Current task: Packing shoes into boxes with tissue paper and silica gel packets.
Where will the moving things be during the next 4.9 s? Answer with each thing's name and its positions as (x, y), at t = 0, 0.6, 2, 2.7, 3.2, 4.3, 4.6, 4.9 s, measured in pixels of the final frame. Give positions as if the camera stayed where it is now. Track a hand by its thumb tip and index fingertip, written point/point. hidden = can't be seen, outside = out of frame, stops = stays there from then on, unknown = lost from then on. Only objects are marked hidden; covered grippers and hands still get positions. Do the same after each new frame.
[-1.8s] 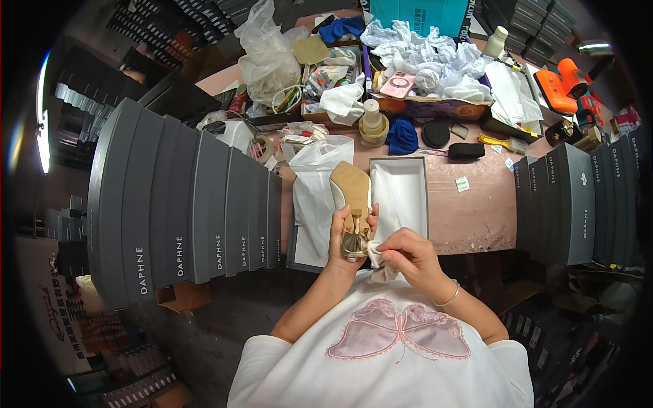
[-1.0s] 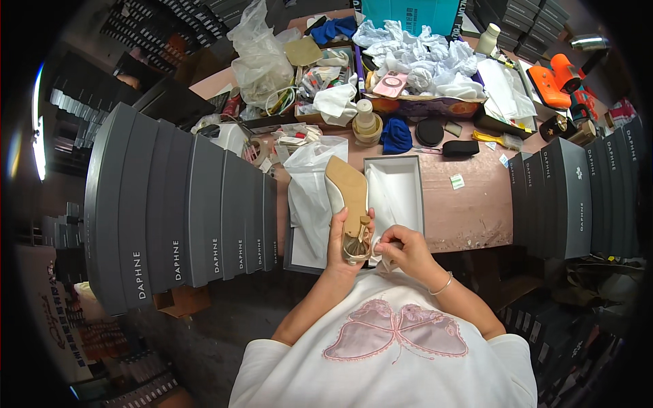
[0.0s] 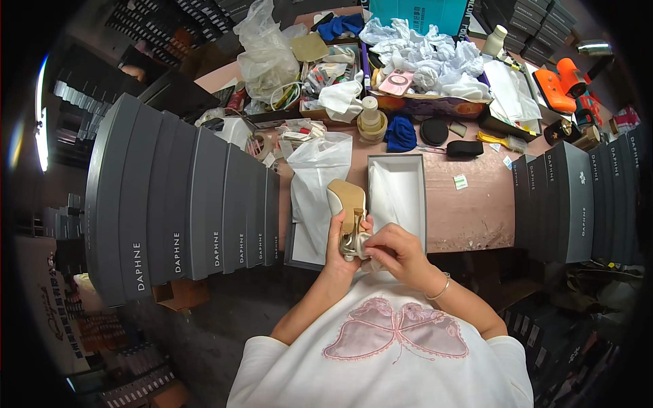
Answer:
white slingback high-heel shoe: (349, 212) (369, 232) (370, 228) (341, 203) (315, 205) (339, 204) (324, 201) (312, 200)
small white wiping cloth: (365, 249) (367, 275) (360, 256) (360, 276) (395, 264) (331, 241) (371, 251) (443, 185)
left hand: (341, 212)/(361, 210) (361, 233)/(381, 234) (358, 231)/(379, 231) (324, 225)/(358, 214) (301, 218)/(323, 207) (320, 226)/(345, 200) (310, 220)/(333, 197) (321, 207)/(315, 205)
right hand: (369, 253)/(370, 245) (383, 288)/(370, 278) (379, 274)/(362, 262) (373, 285)/(362, 272) (398, 258)/(395, 248) (340, 265)/(331, 249) (383, 259)/(374, 245) (414, 203)/(415, 189)

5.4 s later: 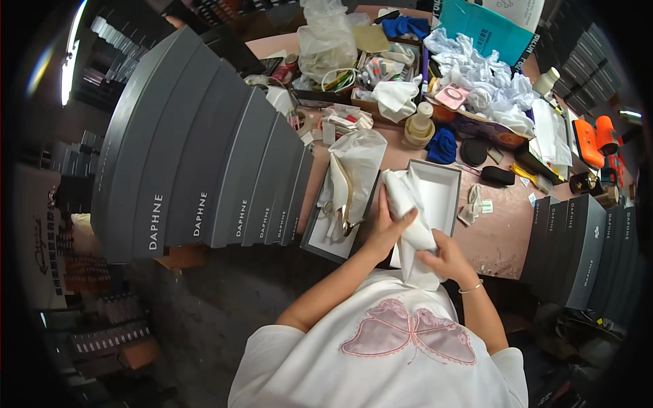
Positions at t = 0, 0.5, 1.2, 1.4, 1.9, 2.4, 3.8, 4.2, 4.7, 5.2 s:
white slingback high-heel shoe: (341, 196) (341, 196) (340, 195) (340, 194) (351, 191) (352, 192) (352, 164) (352, 164) (350, 169) (378, 173)
small white wiping cloth: (470, 206) (470, 206) (474, 203) (470, 204) (467, 209) (442, 233) (432, 119) (479, 156) (436, 141) (373, 212)
white tissue shoe bag: (360, 161) (360, 161) (360, 161) (360, 161) (360, 161) (362, 161) (384, 150) (375, 156) (372, 163) (397, 171)
white tissue shoe bag: (411, 219) (431, 221) (425, 213) stops
clear bottle with white cap: (421, 120) (421, 120) (421, 120) (421, 120) (421, 120) (421, 120) (424, 120) (457, 127) (423, 122) (424, 120)
left hand: (415, 216)/(388, 187) (428, 209)/(429, 197) (328, 209)/(334, 213) (334, 203)/(341, 208) (342, 208)/(335, 201) (343, 210)/(342, 209) (343, 194)/(362, 188) (344, 198)/(362, 191) (343, 201)/(359, 198) (360, 202)/(373, 197)
right hand: (422, 249)/(425, 235) (434, 254)/(447, 220) (470, 206)/(471, 205) (477, 195)/(483, 192) (480, 196)/(477, 191) (447, 215)/(446, 216) (428, 123)/(431, 109) (491, 138)/(498, 138) (432, 127)/(431, 121) (385, 226)/(380, 207)

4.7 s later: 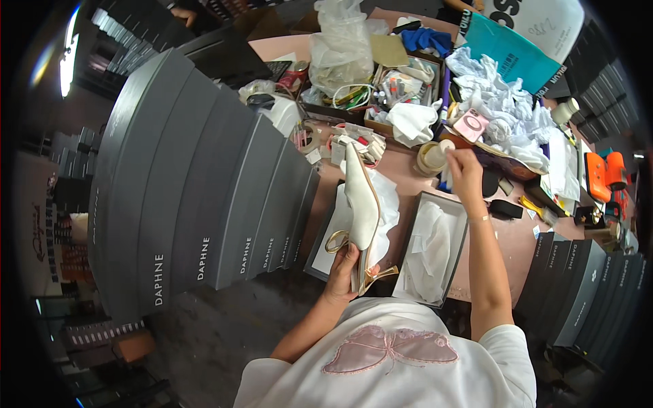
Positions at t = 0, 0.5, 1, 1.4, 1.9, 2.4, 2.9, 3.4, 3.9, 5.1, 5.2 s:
white slingback high-heel shoe: (361, 216) (388, 220) (388, 224) (379, 225) (370, 240) (350, 243) (340, 213) (343, 223) stops
small white wiping cloth: (449, 175) (381, 257) (380, 271) (397, 283) (445, 288) (367, 308) (482, 230) (492, 226) stops
white tissue shoe bag: (384, 204) (406, 212) (407, 217) (403, 218) (398, 226) (389, 230) (371, 192) (382, 198) stops
white tissue shoe bag: (431, 250) (431, 250) (431, 250) (431, 250) (431, 250) (431, 250) (431, 250) (428, 246) (436, 251) (417, 290) (414, 295)
left hand: (351, 243)/(367, 238) (368, 244)/(381, 236) (372, 248)/(383, 241) (365, 244)/(380, 242) (357, 246)/(376, 243) (336, 243)/(366, 236) (347, 230)/(336, 219) (394, 266)/(390, 246) (398, 271)/(394, 248) (376, 276)/(385, 275) (378, 288)/(384, 287)
right hand: (447, 162)/(447, 155) (392, 273)/(389, 258) (385, 290)/(381, 278) (381, 318)/(371, 311) (450, 282)/(448, 279) (370, 318)/(370, 312) (481, 235)/(484, 227) (425, 268)/(436, 236) (427, 259)/(446, 237) (447, 279)/(448, 262) (444, 286)/(444, 275)

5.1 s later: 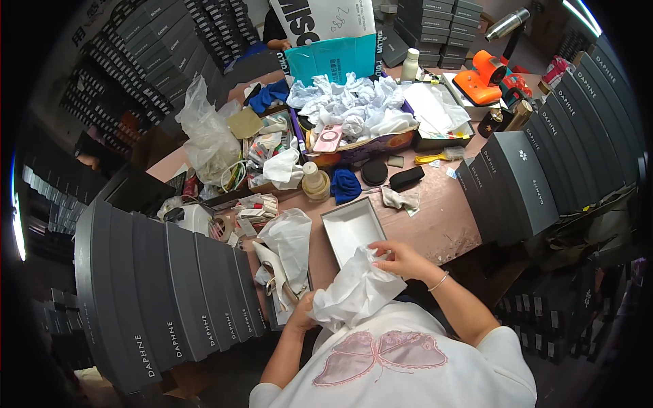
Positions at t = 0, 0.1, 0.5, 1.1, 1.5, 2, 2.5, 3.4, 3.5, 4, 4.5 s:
white slingback high-heel shoe: hidden hidden (392, 266) (450, 205) (413, 246) (339, 271) (337, 274) (334, 280) (327, 283) (330, 284) (343, 276)
white tissue shoe bag: (357, 289) (362, 294) (370, 272) (336, 218) (358, 239) stops
crumpled tissue paper wad: hidden hidden hidden (456, 207) (417, 240) (340, 270) (343, 273) (366, 223) stops
left hand: (324, 299)/(333, 295) (331, 308)/(338, 304) (323, 297)/(331, 291) (280, 250)/(275, 237) (360, 258)/(362, 247) (340, 283)/(352, 278) (353, 298)/(339, 271) (307, 240)/(312, 236) (303, 243)/(307, 241) (311, 257)/(318, 252) (319, 240)/(329, 236)
right hand: (378, 265)/(372, 252) (388, 272)/(384, 264) (435, 243)/(430, 250) (489, 208)/(482, 213) (440, 199)/(438, 206) (355, 317)/(349, 297) (349, 280)/(344, 264) (310, 281)/(317, 265) (304, 276)/(314, 271) (338, 306)/(331, 289) (336, 268)/(332, 265)

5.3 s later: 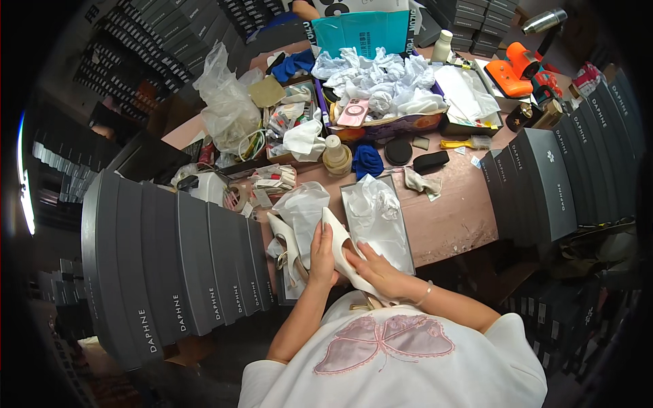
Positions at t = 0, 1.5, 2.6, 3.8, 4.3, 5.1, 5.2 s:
white slingback high-heel shoe: (349, 258) (364, 248) (340, 234) (350, 241) (360, 245) (355, 251) (353, 259)
left hand: (324, 224)/(333, 216) (363, 260)/(365, 237) (334, 240)/(353, 234) (322, 235)/(359, 229) (315, 259)/(338, 256) (299, 269)/(329, 262) (279, 275)/(328, 264)
right hand: (357, 267)/(351, 256) (371, 266)/(365, 251) (374, 233)/(371, 215) (378, 272)/(373, 272) (410, 225)/(403, 238) (405, 232)/(400, 244) (405, 235)/(403, 249)

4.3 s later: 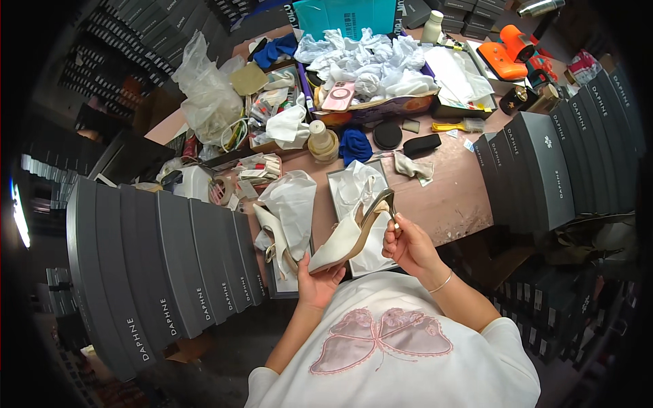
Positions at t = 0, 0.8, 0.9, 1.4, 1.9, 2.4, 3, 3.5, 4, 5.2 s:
white slingback high-heel shoe: (349, 237) (343, 244) (342, 252) (344, 282) (348, 280) (360, 270) (354, 276) (355, 282) (340, 281) (320, 284)
small white wiping cloth: (413, 167) (413, 167) (413, 167) (410, 163) (407, 175) (408, 237) (366, 245) (365, 250) (420, 227) (391, 218)
left hand: (303, 253)/(327, 248) (287, 264)/(318, 254) (265, 272)/(316, 258) (337, 252)/(358, 252) (338, 251)/(353, 250) (352, 238)/(364, 234) (353, 245)/(365, 241) (356, 250)/(368, 252) (328, 256)/(355, 249) (326, 258)/(333, 254)
right hand: (400, 214)/(393, 229) (396, 221)/(390, 235) (396, 224)/(394, 240) (401, 181)/(404, 178) (408, 175)/(404, 169) (413, 234)/(403, 224) (375, 263)/(364, 250) (372, 259)/(365, 252) (420, 213)/(412, 209) (380, 222)/(378, 213)

